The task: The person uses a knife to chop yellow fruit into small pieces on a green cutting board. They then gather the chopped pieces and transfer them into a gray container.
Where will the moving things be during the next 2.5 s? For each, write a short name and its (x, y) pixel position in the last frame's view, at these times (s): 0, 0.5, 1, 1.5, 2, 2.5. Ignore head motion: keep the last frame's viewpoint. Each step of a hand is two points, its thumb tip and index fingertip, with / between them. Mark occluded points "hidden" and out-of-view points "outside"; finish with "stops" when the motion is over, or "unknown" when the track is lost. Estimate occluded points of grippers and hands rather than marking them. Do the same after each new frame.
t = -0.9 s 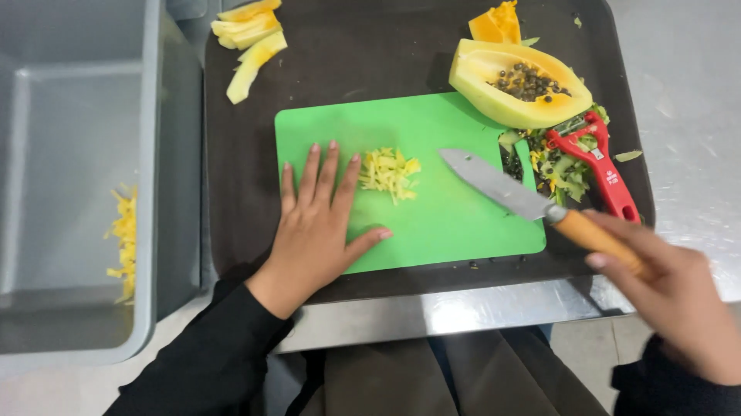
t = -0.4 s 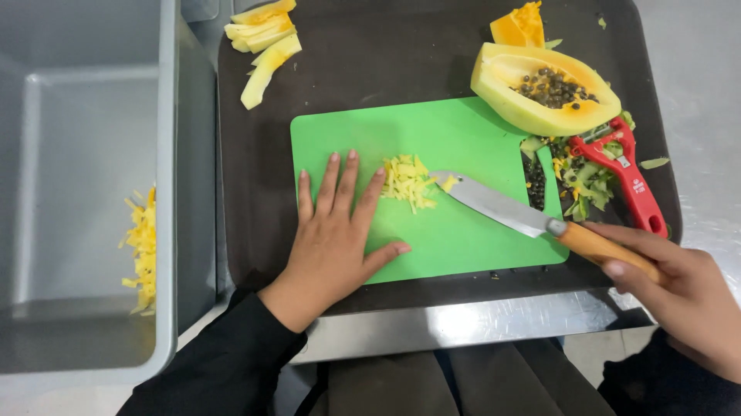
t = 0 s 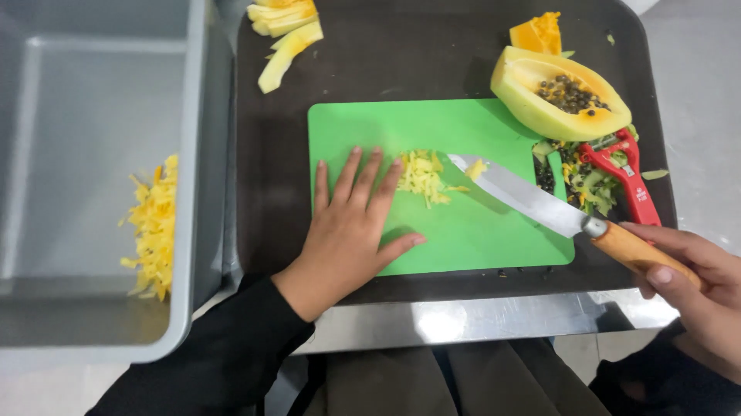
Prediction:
knife with wooden handle: (579, 222) (330, 222) (374, 242) (604, 242) (551, 238) (549, 246)
left hand: (423, 239)/(399, 163) (409, 214)/(412, 202) (407, 198)/(409, 207) (401, 203)/(397, 196) (429, 260)/(426, 209) (436, 260)/(440, 197)
right hand: (649, 265)/(629, 225) (403, 267)/(390, 235) (458, 241)/(435, 240) (648, 299)/(658, 264) (606, 280)/(601, 258) (607, 276)/(591, 262)

